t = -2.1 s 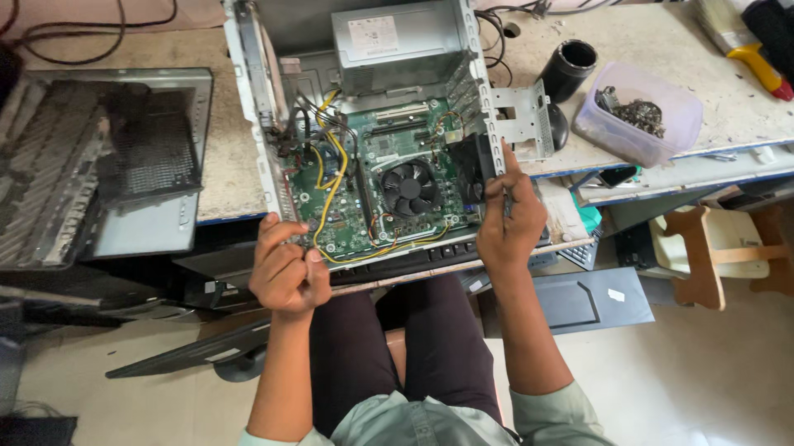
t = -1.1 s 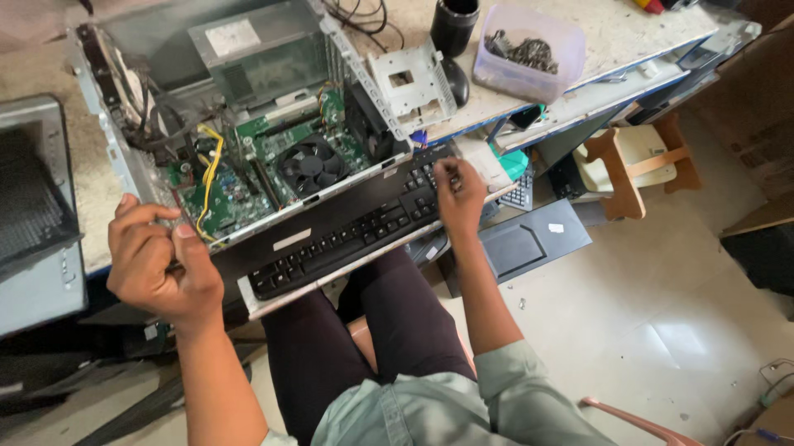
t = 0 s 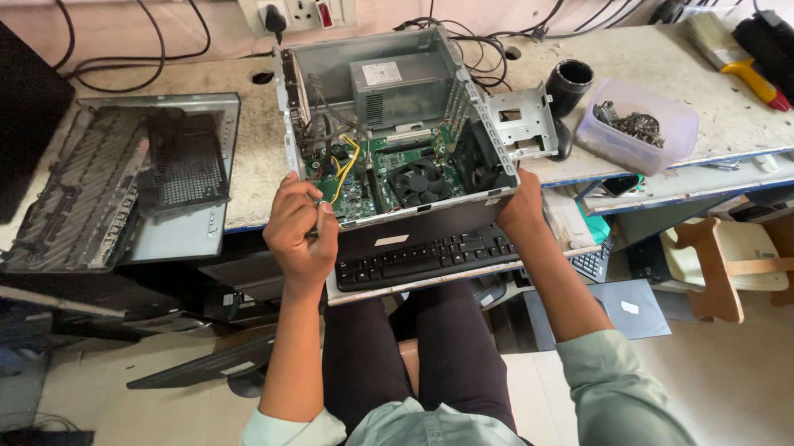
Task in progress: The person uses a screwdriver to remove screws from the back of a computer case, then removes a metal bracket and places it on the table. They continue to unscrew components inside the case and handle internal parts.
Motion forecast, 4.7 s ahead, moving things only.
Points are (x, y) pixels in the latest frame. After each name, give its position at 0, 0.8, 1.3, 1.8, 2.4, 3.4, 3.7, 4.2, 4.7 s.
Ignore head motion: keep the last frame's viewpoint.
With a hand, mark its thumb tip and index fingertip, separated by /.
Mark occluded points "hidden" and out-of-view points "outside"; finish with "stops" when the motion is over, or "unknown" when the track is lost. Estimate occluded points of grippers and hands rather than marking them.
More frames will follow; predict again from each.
green-handled screwdriver: hidden (556, 106) (472, 96) (474, 93) (460, 91) (463, 108) (461, 109) (460, 103) (456, 103)
left hand: (325, 203)/(323, 222) (322, 207)/(318, 226) (322, 207)/(318, 223) (322, 205)/(318, 225) (320, 199)/(317, 221) (442, 122)/(453, 118) (453, 125)/(451, 115) (449, 117)/(454, 118) (456, 123)/(454, 123)
right hand: (486, 192)/(491, 186) (557, 113)/(567, 98) (487, 61)/(497, 18) (488, 63)/(498, 23) (442, 66)/(469, 18) (473, 73)/(481, 44) (462, 76)/(475, 38) (477, 73)/(483, 37) (461, 69)/(473, 41)

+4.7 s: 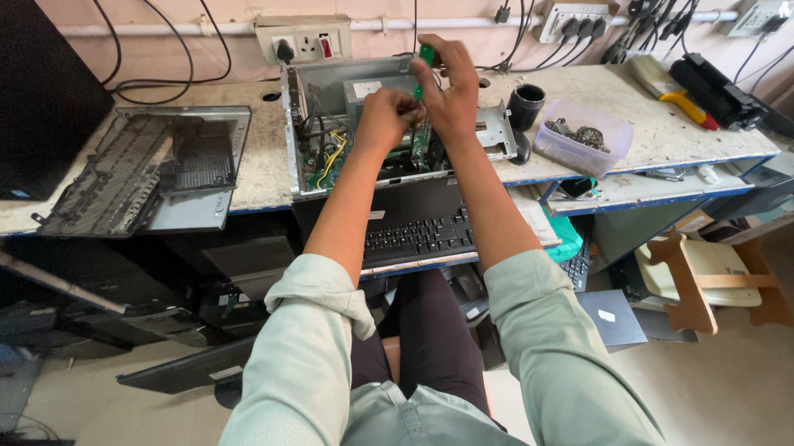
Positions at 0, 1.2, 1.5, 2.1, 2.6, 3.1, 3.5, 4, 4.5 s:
left hand: (422, 114)/(420, 114) (422, 112)/(422, 104) (418, 112)/(416, 103) (412, 112)/(421, 112) (424, 115)/(417, 106) (420, 114)/(420, 111) (428, 121)/(416, 111) (415, 84)/(425, 67) (413, 92)/(417, 75)
right hand: (417, 61)/(423, 40) (424, 56)/(431, 25) (411, 65)/(423, 32) (429, 56)/(428, 34) (414, 64)/(430, 44) (415, 58)/(429, 41) (416, 60)/(435, 49) (428, 38)/(412, 33) (427, 38)/(418, 33)

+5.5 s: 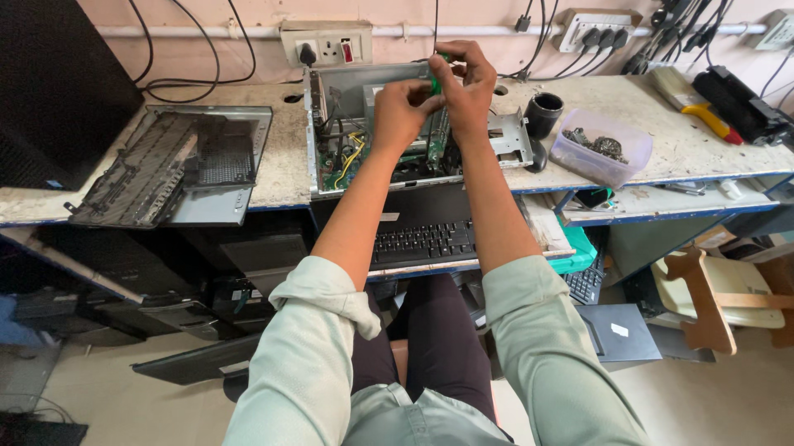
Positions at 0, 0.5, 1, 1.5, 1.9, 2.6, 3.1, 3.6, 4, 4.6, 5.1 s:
left hand: (439, 99)/(433, 91) (442, 109)/(432, 99) (440, 121)/(440, 123) (438, 120)/(437, 119) (437, 119)/(432, 117) (441, 125)/(436, 121) (439, 113)/(440, 114) (441, 117)/(431, 113) (436, 111)/(439, 114) stops
right hand: (434, 58)/(437, 50) (431, 60)/(433, 55) (446, 52)/(442, 43) (441, 56)/(439, 44) (447, 54)/(438, 46) (448, 54)/(442, 46) (454, 50)/(444, 42) (441, 58)/(443, 48) (454, 50)/(445, 42) (449, 54)/(442, 46) (439, 51)/(445, 39)

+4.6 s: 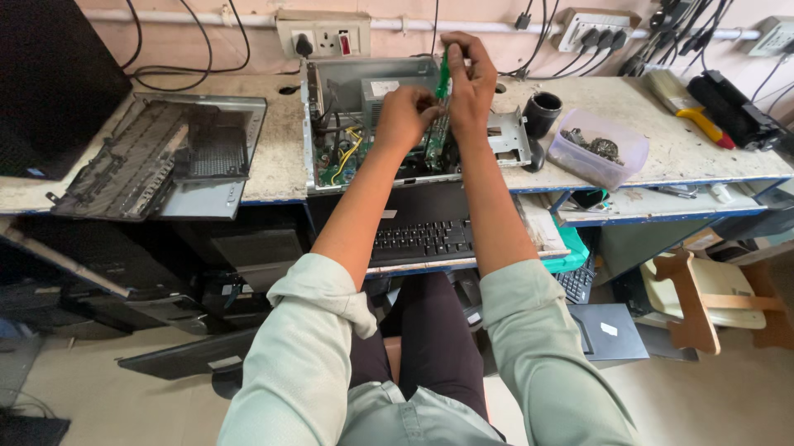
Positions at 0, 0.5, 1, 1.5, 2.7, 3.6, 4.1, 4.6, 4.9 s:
green-handled screwdriver: (440, 97) (439, 93) (414, 82) (378, 77) (385, 85) (391, 98) (393, 95) stops
left hand: (439, 108)/(435, 104) (433, 107)/(438, 105) (407, 99)/(410, 95) (379, 95)/(381, 94) (388, 106)/(389, 109) (391, 125)/(396, 128) stops
right hand: (451, 47)/(444, 38) (441, 44)/(447, 30) (415, 39)/(422, 8) (368, 48)/(367, 18) (380, 49)/(377, 26) (396, 44)/(382, 39) (398, 40)/(391, 32) stops

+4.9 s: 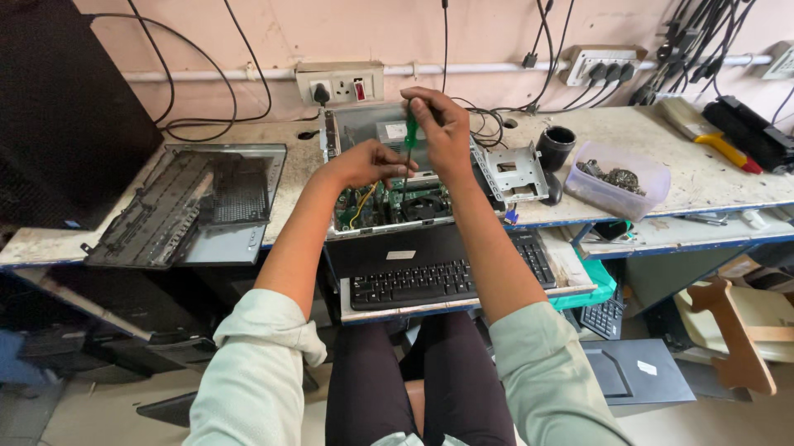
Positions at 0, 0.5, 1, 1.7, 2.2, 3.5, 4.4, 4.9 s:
right hand: (412, 104)/(406, 95) (401, 119)/(400, 107) (411, 111)/(405, 105) (398, 113)/(397, 101) (407, 108)/(399, 95) (391, 120)/(394, 102) (394, 119)/(400, 101) (401, 111)/(402, 95)

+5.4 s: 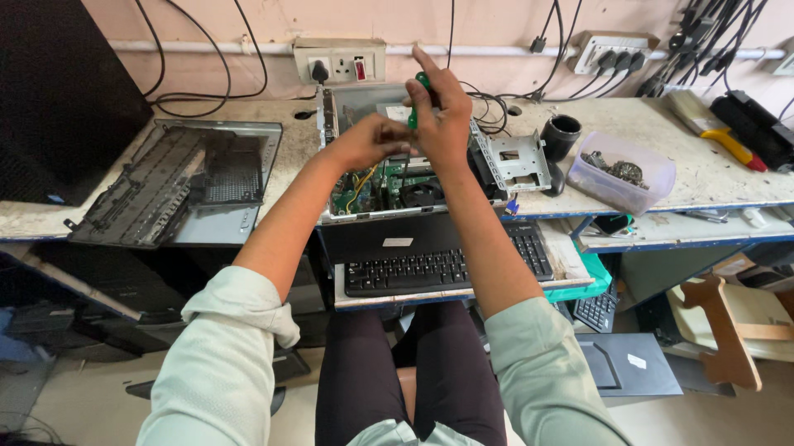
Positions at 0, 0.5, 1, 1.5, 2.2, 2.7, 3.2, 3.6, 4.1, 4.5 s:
green-handled screwdriver: (412, 126) (410, 125) (408, 126) (408, 128) (407, 128) (406, 131) (416, 115) (430, 104) (421, 120) (414, 122)
left hand: (412, 149)/(419, 145) (416, 149)/(419, 148) (415, 148)/(417, 147) (410, 151)/(409, 150) (414, 148)/(416, 148) (409, 151)/(402, 149) (415, 149)/(416, 144) (414, 138)/(425, 114) (394, 116)/(401, 108) (393, 110)/(400, 110)
right hand: (407, 84)/(414, 53) (405, 84)/(403, 57) (409, 81)/(400, 65) (405, 87)/(401, 74) (406, 88)/(399, 67) (389, 102)/(398, 75) (397, 101)/(407, 52) (442, 87)/(462, 63) (430, 97)/(441, 79) (415, 102)/(425, 84)

